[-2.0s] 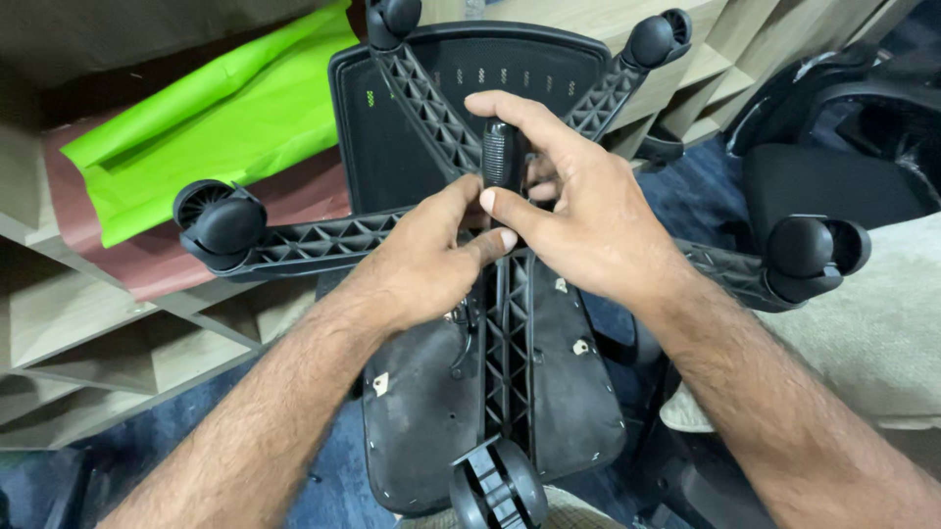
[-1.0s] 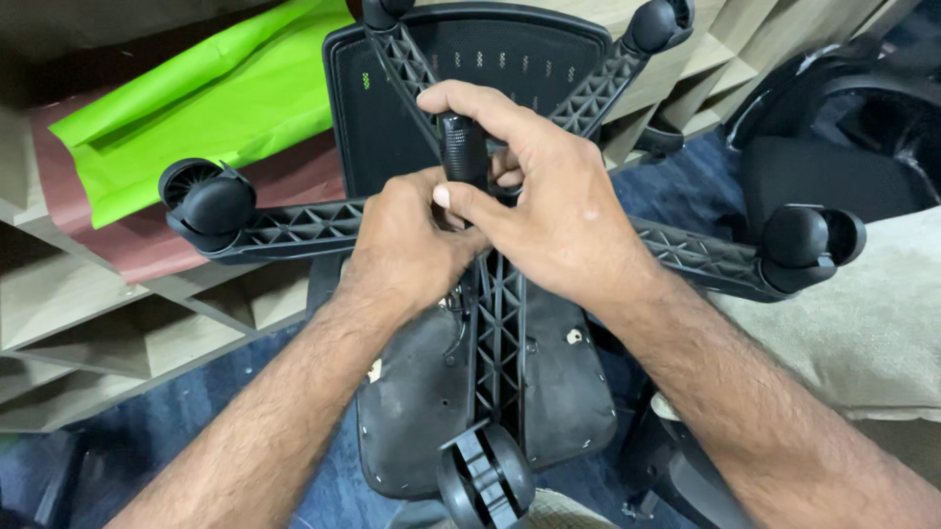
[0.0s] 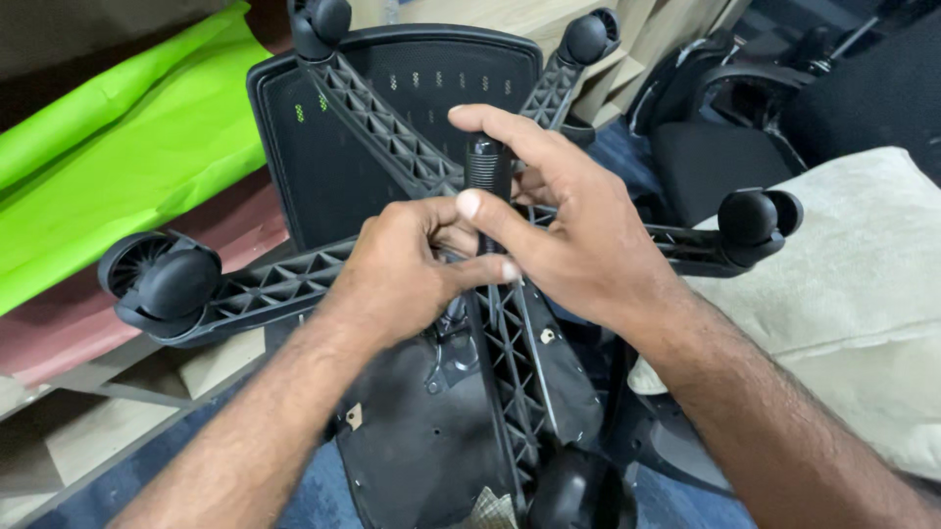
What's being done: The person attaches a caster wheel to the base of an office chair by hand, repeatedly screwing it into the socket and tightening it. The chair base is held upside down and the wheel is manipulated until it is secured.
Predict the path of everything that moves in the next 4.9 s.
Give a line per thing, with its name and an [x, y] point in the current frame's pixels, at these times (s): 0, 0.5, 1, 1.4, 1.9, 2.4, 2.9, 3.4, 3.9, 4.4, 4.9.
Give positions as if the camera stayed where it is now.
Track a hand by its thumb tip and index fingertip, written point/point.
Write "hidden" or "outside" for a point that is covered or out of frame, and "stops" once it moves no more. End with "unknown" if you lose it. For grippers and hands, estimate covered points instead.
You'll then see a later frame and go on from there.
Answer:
black-handled screwdriver: [488, 182] [476, 181] [484, 187] [535, 147] [519, 182] [504, 184] [511, 189] [506, 188] [504, 195] [523, 173] [517, 173]
left hand: [508, 273]/[481, 248] [492, 265]/[475, 241] [493, 260]/[491, 239] [537, 232]/[517, 220] [525, 264]/[495, 244] [522, 275]/[505, 225] [520, 275]/[494, 243] [513, 264]/[500, 240] [514, 255]/[497, 221] [522, 252]/[523, 207] [527, 241]/[503, 224]
right hand: [472, 210]/[464, 112] [456, 208]/[446, 115] [469, 210]/[461, 108] [517, 169]/[525, 52] [495, 200]/[502, 116] [472, 201]/[477, 129] [480, 204]/[476, 125] [481, 209]/[482, 126] [482, 217]/[480, 127] [506, 193]/[505, 81] [505, 194]/[499, 97]

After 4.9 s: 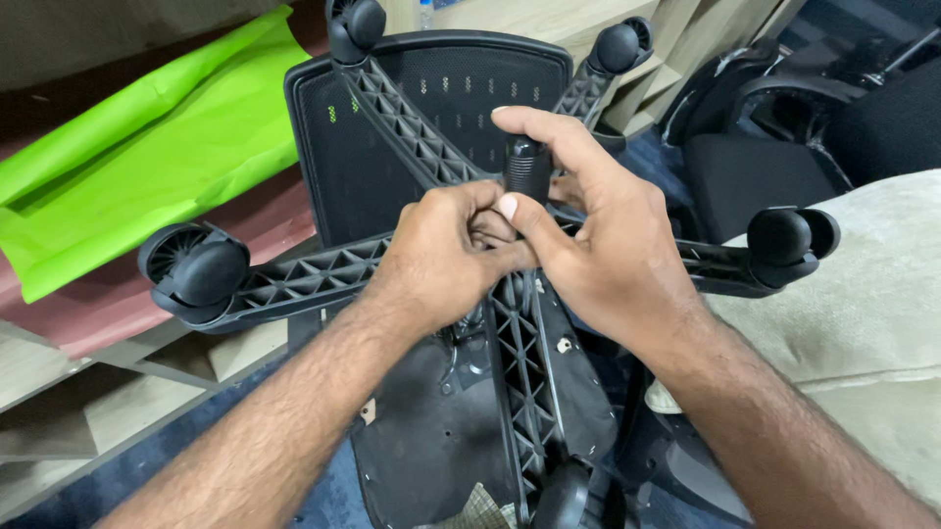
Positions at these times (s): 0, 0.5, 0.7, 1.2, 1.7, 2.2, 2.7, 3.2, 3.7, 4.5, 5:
black-handled screwdriver: [525, 187] [524, 188] [536, 184] [532, 188] [525, 192] [536, 179] [531, 134] [503, 190] [506, 193] [495, 181] [508, 182]
left hand: [534, 253]/[512, 236] [534, 255]/[538, 213] [539, 256]/[514, 230] [536, 257]/[515, 233] [533, 264]/[504, 243] [536, 246]/[519, 225] [545, 219]/[499, 207] [510, 259]/[489, 233] [510, 260]/[480, 236] [509, 252]/[481, 228] [532, 260]/[487, 241]
right hand: [511, 206]/[508, 112] [520, 214]/[511, 121] [508, 195]/[516, 113] [499, 200]/[511, 115] [504, 213]/[503, 117] [519, 203]/[510, 123] [520, 157]/[519, 76] [487, 216]/[489, 136] [480, 200]/[484, 130] [491, 188]/[460, 112] [503, 201]/[495, 133]

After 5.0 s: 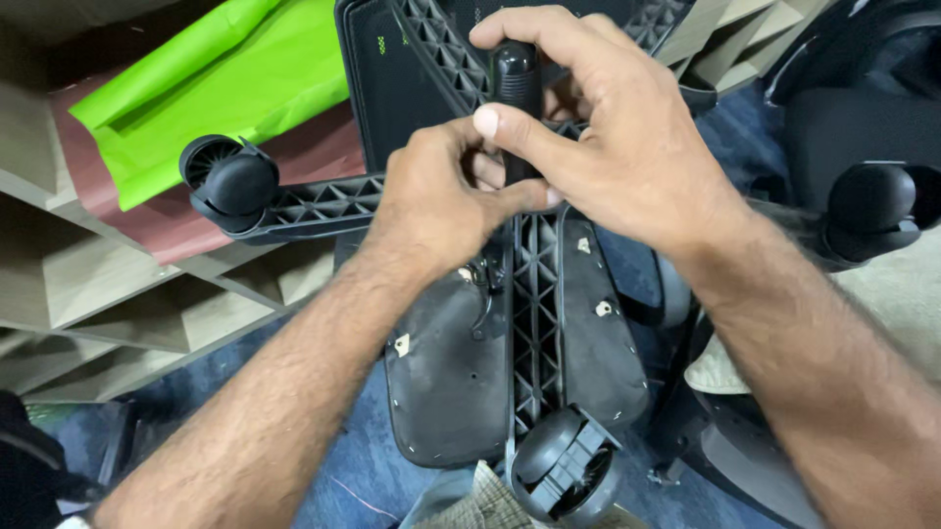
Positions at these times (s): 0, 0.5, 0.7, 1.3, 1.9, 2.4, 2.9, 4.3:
black-handled screwdriver: [516, 109] [555, 95] [569, 54] [549, 95] [561, 83] [557, 84] [541, 87] [520, 88]
black five-legged chair base with casters: [532, 176] [540, 168] [541, 160] [544, 162] [547, 153] [550, 154] [543, 164] [508, 153]
left hand: [540, 203]/[499, 180] [553, 176]/[535, 134] [569, 143]/[546, 97] [561, 167]/[556, 139] [573, 154]/[566, 114] [575, 165]/[564, 140] [553, 163]/[536, 120] [539, 167]/[547, 130]
right hand: [500, 127]/[493, 43] [540, 112]/outside [546, 67]/outside [539, 110]/[524, 19] [549, 76]/outside [556, 91]/outside [528, 97]/outside [517, 92]/[481, 0]

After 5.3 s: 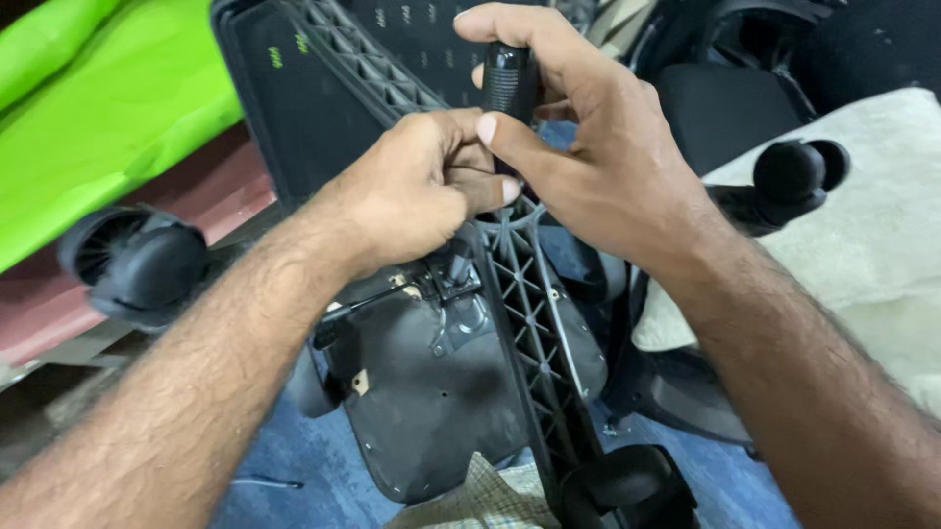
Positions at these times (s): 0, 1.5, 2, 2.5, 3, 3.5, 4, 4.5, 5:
black-handled screwdriver: [506, 112] [552, 66] [533, 103] [546, 100] [550, 100] [539, 101] [532, 100] [538, 105] [538, 106]
black five-legged chair base with casters: [488, 179] [517, 178] [514, 172] [514, 173] stops
left hand: [519, 192]/[508, 187] [560, 163]/[529, 151] [551, 181]/[541, 152] [556, 186]/[554, 144] [555, 187]/[549, 160] [552, 179]/[538, 156] [560, 186]/[543, 146] [538, 192]/[518, 153] [547, 186]/[529, 167]
right hand: [489, 125]/[472, 36] [545, 89]/[550, 25] [503, 107]/[497, 34] [523, 101]/[513, 32] [522, 100]/[514, 24] [515, 112]/[505, 27] [530, 115]/[509, 27] [532, 137]/[543, 4] [516, 133]/[518, 18]

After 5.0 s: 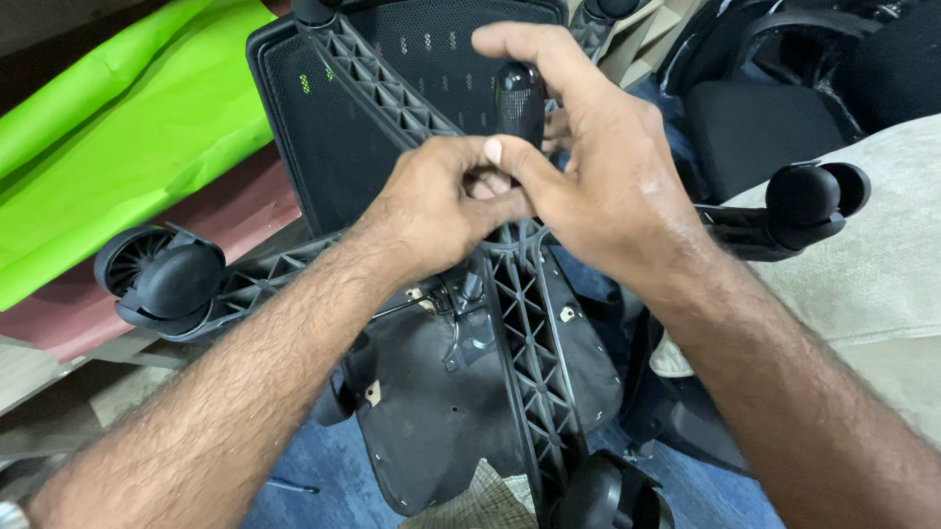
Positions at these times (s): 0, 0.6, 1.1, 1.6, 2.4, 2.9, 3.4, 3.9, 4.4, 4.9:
black-handled screwdriver: [519, 128] [524, 97] [537, 95] [542, 92] [552, 89] [553, 92] [534, 71] [508, 90] [498, 101] [498, 103]
black five-legged chair base with casters: [503, 198] [499, 189] [499, 191] [499, 187] [499, 188] [497, 190] [491, 195] [499, 192] [499, 192] [468, 190]
left hand: [532, 205]/[516, 186] [540, 173]/[513, 168] [540, 182]/[524, 169] [548, 176]/[522, 179] [554, 171]/[521, 160] [559, 167]/[548, 155] [553, 132]/[517, 121] [529, 179]/[467, 176] [516, 180]/[510, 176] [507, 176]/[507, 166]
right hand: [496, 155]/[491, 46] [517, 121]/[512, 13] [529, 109]/[513, 5] [520, 103]/outside [521, 88]/[510, 9] [526, 79]/outside [530, 16]/outside [499, 85]/[494, 9] [486, 107]/[466, 29] [469, 101]/[443, 11]

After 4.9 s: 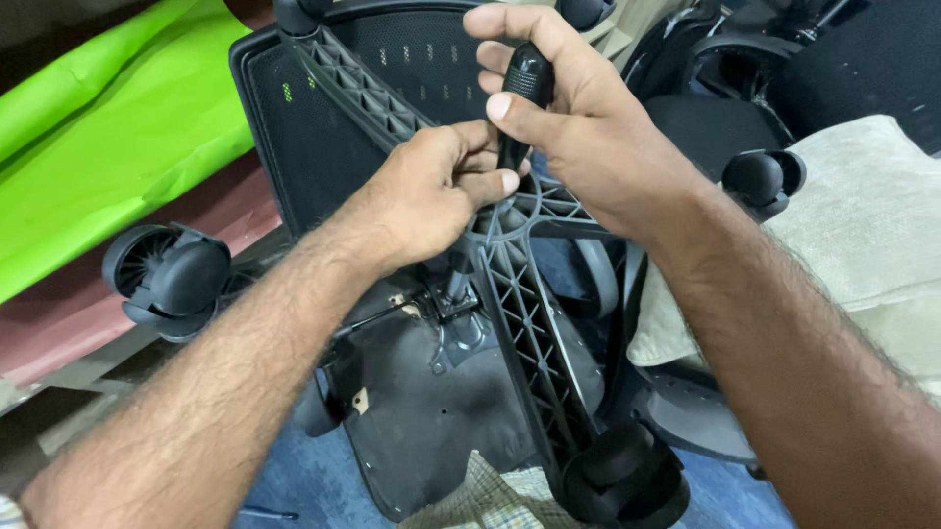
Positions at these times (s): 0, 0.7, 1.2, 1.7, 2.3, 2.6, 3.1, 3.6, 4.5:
black-handled screwdriver: [519, 113] [540, 133] [541, 133] [534, 131] [534, 132] [520, 138] [532, 145] [527, 100] [526, 215]
black five-legged chair base with casters: [488, 194] [518, 197] [538, 196] [528, 195] [490, 190] [481, 196] [487, 209] [468, 196] [449, 187]
left hand: [525, 180]/[522, 172] [533, 203]/[523, 187] [547, 198]/[520, 174] [524, 198]/[499, 160] [536, 209]/[487, 183] [519, 221]/[492, 197] [521, 225]/[505, 206] [399, 234]/[383, 141] [346, 379]/[308, 308]
right hand: [495, 111]/[476, 31] [527, 138]/[500, 62] [540, 151]/[514, 81] [514, 129]/[514, 52] [498, 123]/[528, 81] [503, 152]/[515, 46] [507, 163]/[508, 55] [491, 119]/outside [520, 205]/[574, 150]

